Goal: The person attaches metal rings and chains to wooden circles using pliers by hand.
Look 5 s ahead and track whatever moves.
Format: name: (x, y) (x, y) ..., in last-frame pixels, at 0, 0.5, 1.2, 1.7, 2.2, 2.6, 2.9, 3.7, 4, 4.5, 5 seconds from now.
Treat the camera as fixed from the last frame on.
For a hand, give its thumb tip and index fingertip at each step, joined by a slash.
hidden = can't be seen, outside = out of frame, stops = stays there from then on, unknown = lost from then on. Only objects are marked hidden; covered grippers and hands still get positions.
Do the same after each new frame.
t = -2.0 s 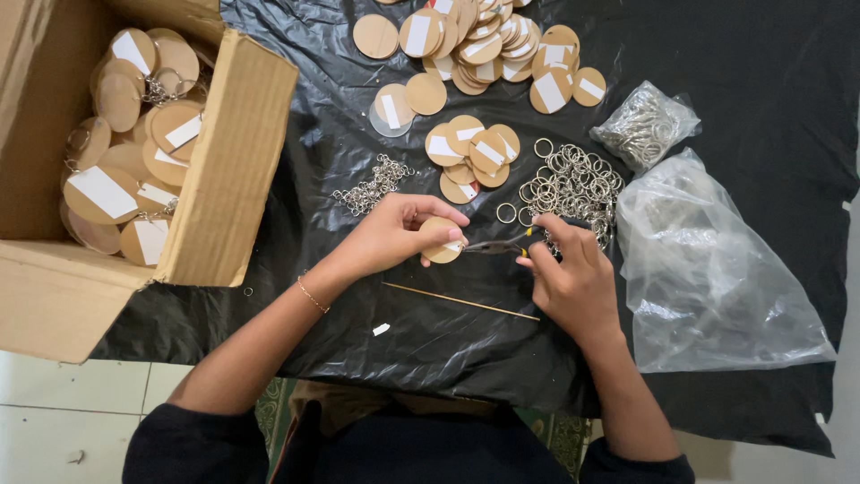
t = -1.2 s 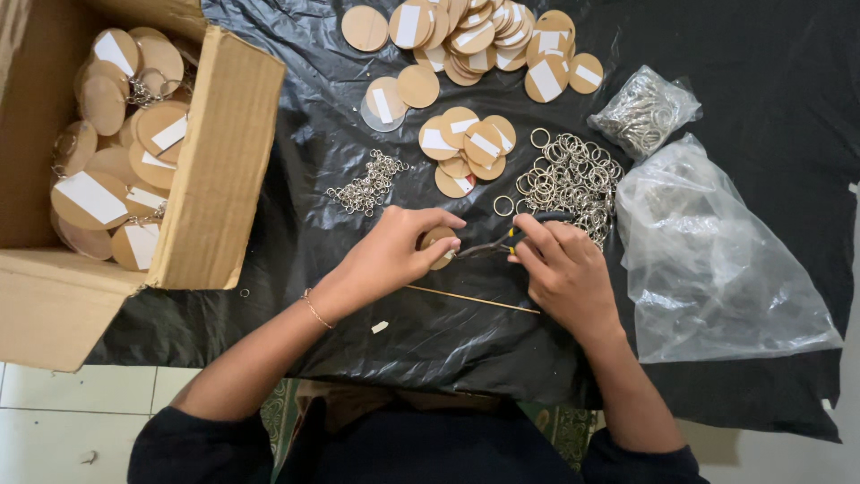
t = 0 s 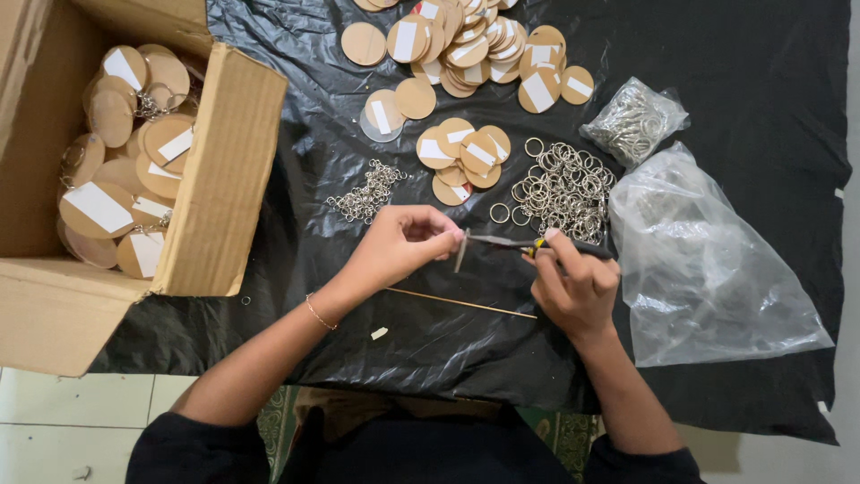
black and yellow needle-nose pliers: (525, 245) (502, 245) (492, 273) (492, 273) (492, 273) (492, 273) (492, 273) (492, 273) (492, 273) (472, 261) (501, 257)
wooden disc with white label: (461, 251) (444, 232) (462, 234) (474, 253) (483, 262) (480, 258) (480, 258) (482, 261) (478, 255) (448, 213) (436, 215)
metal key ring with short chain: hidden hidden (540, 242) (517, 252) (503, 264) (502, 267) (503, 265) (504, 261) (503, 259) (454, 250) (454, 250)
left hand: (459, 239)/(461, 236) (453, 233)/(446, 224) (458, 234)/(459, 232) (472, 253)/(473, 249) (480, 264)/(483, 260) (480, 261)/(480, 256) (481, 263)/(481, 258) (481, 261)/(484, 257) (479, 256)/(476, 253) (453, 213)/(450, 212) (448, 212)/(444, 209)
right hand: (538, 253)/(550, 259) (503, 255)/(520, 261) (542, 228)/(548, 213) (533, 241)/(540, 236) (516, 262)/(525, 257) (512, 264)/(521, 259) (517, 262)/(524, 257) (519, 257)/(528, 252) (518, 258)/(528, 253) (484, 277)/(490, 269) (523, 263)/(500, 275)

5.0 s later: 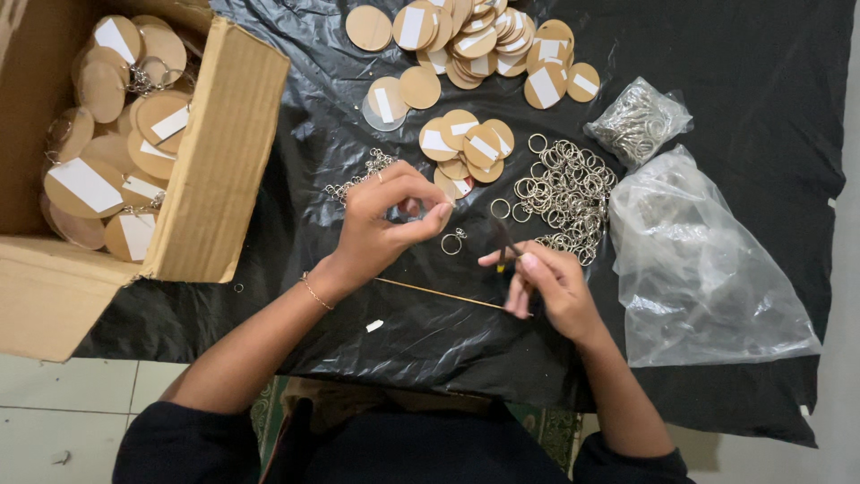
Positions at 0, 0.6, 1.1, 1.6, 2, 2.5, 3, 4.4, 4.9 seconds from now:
black and yellow needle-nose pliers: (508, 254) (512, 231) (508, 233) (511, 234) (510, 236) (517, 235) (479, 301) (458, 324) (480, 298)
wooden disc with white label: (438, 208) (465, 224) (467, 226) (463, 225) (462, 229) (457, 228) (436, 197) (114, 183) (114, 183)
left hand: (451, 206)/(447, 203) (464, 227)/(466, 225) (464, 226)/(465, 224) (476, 240)/(475, 220) (473, 240)/(473, 229) (460, 235)/(473, 211) (440, 209)/(447, 192) (301, 182)/(307, 179) (457, 232)/(449, 225)
right hand: (524, 261)/(499, 272) (512, 251)/(509, 245) (503, 253)/(500, 248) (504, 251)/(508, 245) (506, 252)/(514, 244) (511, 246)/(518, 240) (484, 276)/(490, 272) (472, 292)/(482, 289) (475, 287)/(490, 286)

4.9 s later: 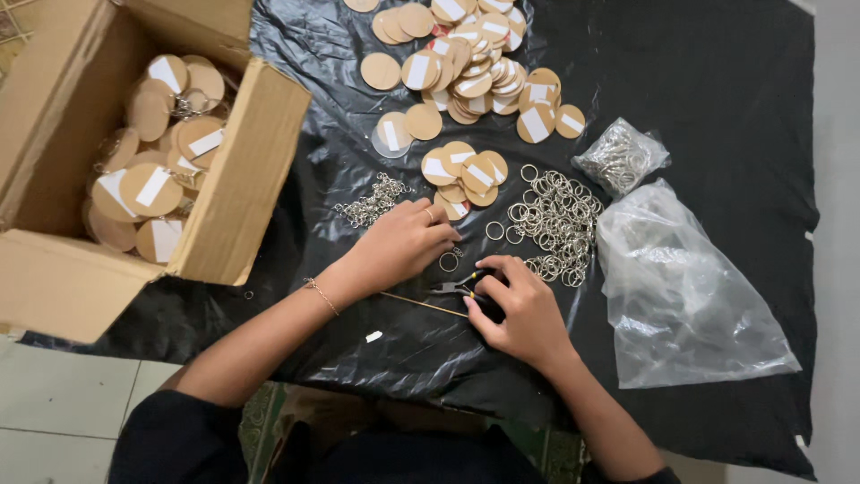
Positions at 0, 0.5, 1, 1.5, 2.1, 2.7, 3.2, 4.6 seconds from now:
left hand: (453, 246)/(446, 240) (391, 182)/(392, 164) (384, 183)/(391, 173) (392, 196)/(392, 184) (385, 186)/(388, 166) (384, 180)/(391, 161) (370, 188)/(379, 166) (383, 207)/(382, 187)

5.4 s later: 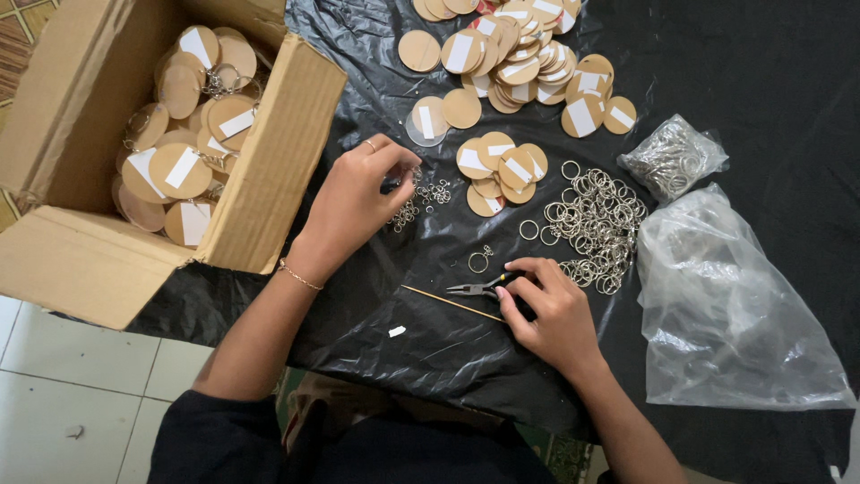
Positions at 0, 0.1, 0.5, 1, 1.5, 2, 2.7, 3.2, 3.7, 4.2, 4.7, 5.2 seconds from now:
left hand: (409, 179)/(413, 171) (412, 178)/(414, 172) (410, 181)/(412, 174) (409, 182)/(413, 163) (406, 181)/(418, 157) (401, 185)/(419, 155) (415, 209)/(418, 174) (407, 195)/(406, 184) (421, 211)/(418, 168) (411, 191)/(415, 176) (408, 191)/(420, 161) (403, 186)/(416, 166)

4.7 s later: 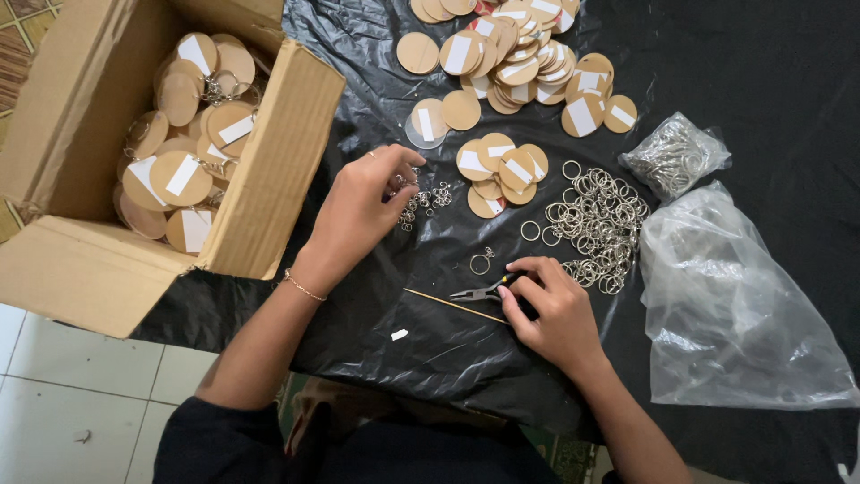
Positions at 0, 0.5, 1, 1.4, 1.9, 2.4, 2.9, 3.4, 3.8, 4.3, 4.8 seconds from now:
left hand: (408, 194)/(419, 165) (403, 190)/(416, 169) (426, 213)/(437, 202) (407, 217)/(411, 183) (397, 204)/(399, 191) (409, 220)/(412, 184) (402, 193)/(409, 181) (406, 178)/(417, 169) (408, 193)/(417, 173) stops

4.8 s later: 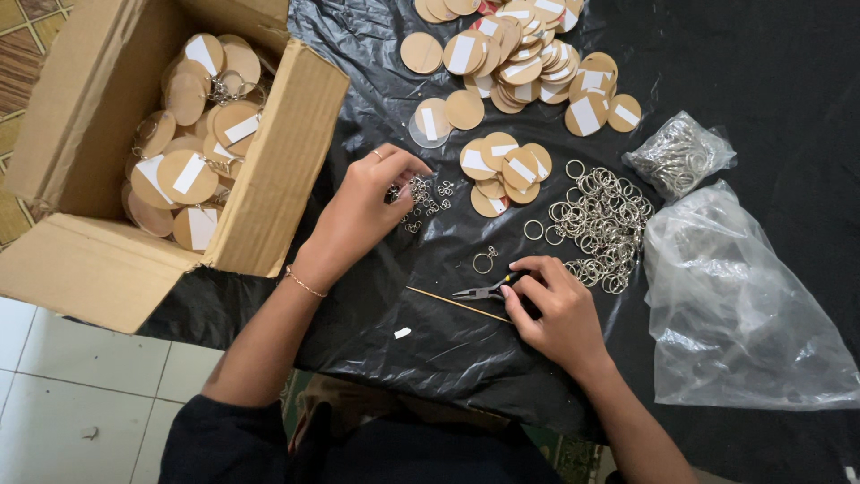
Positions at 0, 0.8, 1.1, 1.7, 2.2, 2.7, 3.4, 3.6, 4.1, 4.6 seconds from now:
left hand: (407, 189)/(425, 171) (410, 210)/(422, 182) (411, 183)/(421, 173) (409, 180)/(418, 178) (410, 182)/(420, 178) (408, 190)/(421, 170) (405, 202)/(409, 193) (410, 199)/(418, 183) (410, 196)/(428, 176) (413, 185)/(426, 185)

